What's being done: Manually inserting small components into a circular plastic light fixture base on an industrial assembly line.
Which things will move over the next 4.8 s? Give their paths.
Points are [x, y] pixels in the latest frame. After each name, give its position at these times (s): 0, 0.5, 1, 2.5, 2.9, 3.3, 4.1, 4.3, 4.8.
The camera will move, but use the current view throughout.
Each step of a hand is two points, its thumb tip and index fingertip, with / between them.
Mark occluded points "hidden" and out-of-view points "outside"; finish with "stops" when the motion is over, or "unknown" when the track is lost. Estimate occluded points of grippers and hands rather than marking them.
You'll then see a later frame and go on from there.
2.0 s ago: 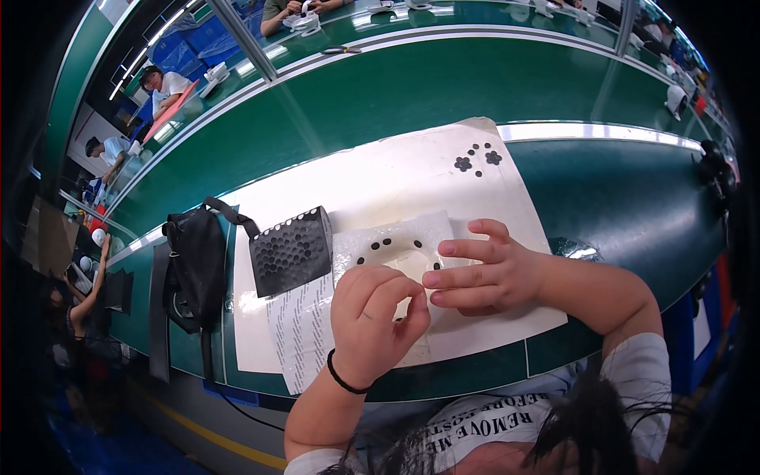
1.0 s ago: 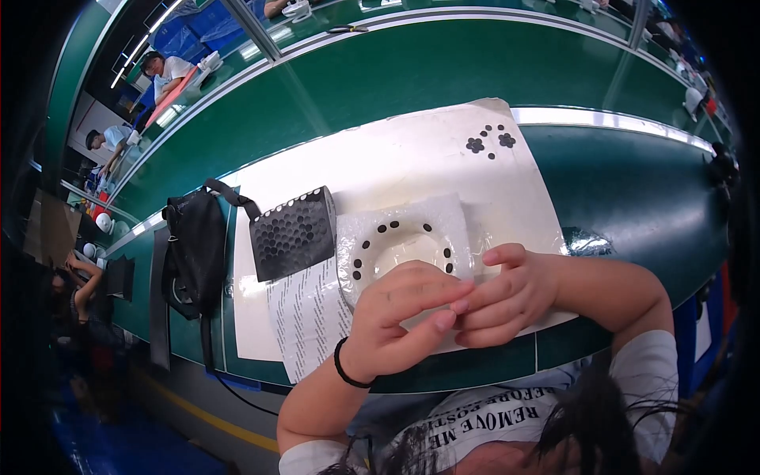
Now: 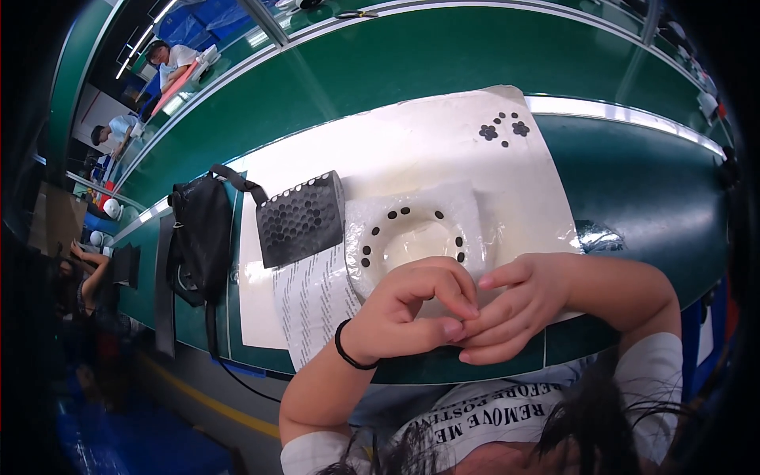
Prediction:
left hand: [457, 327]/[461, 323] [457, 349]/[463, 339] [456, 355]/[466, 347] [460, 360]/[471, 347] [459, 360]/[471, 347] [459, 348]/[462, 343] [477, 329]/[486, 290] [482, 325]/[495, 290] [490, 319]/[501, 289]
right hand: [484, 330]/[470, 350] [484, 336]/[471, 368] [483, 342]/[470, 376] unknown

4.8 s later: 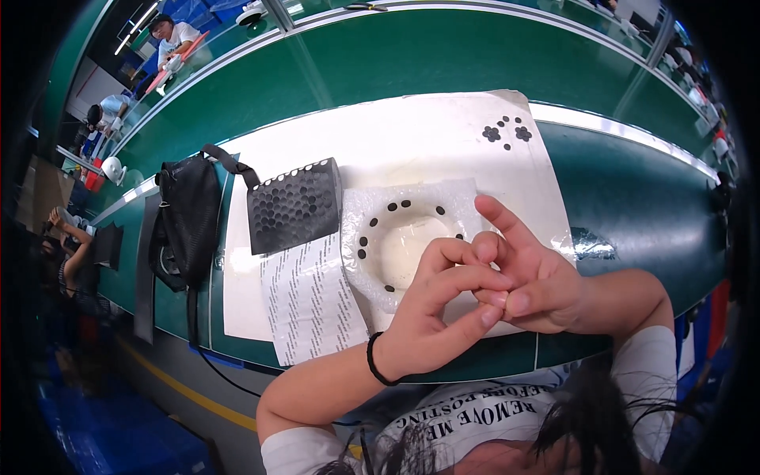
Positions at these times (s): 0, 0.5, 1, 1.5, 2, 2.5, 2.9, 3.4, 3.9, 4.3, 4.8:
left hand: [492, 316]/[505, 286] [492, 309]/[506, 284] [492, 309]/[504, 285] [491, 306]/[501, 281] [486, 305]/[499, 278] [476, 292]/[495, 269] [476, 296]/[490, 268] [467, 288]/[484, 262] [467, 289]/[486, 262] stops

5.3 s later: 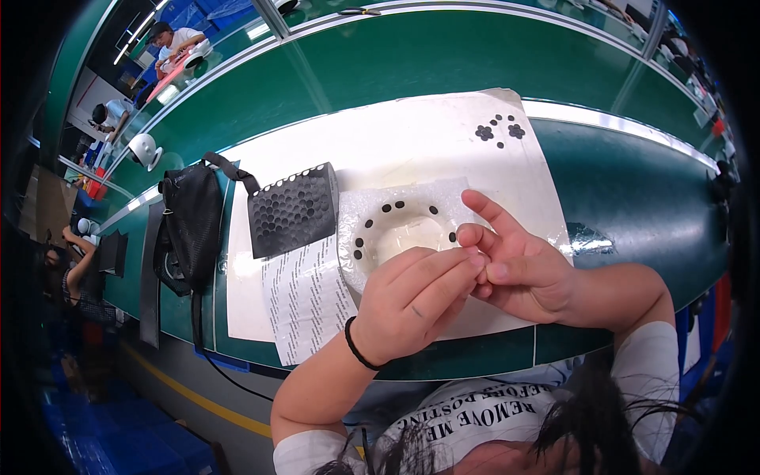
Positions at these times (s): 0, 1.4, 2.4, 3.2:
left hand: [460, 287]/[476, 260] [468, 286]/[485, 262] [462, 289]/[481, 266] [444, 264]/[448, 244]
right hand: [495, 273]/[464, 197] [536, 238]/[468, 195] unknown

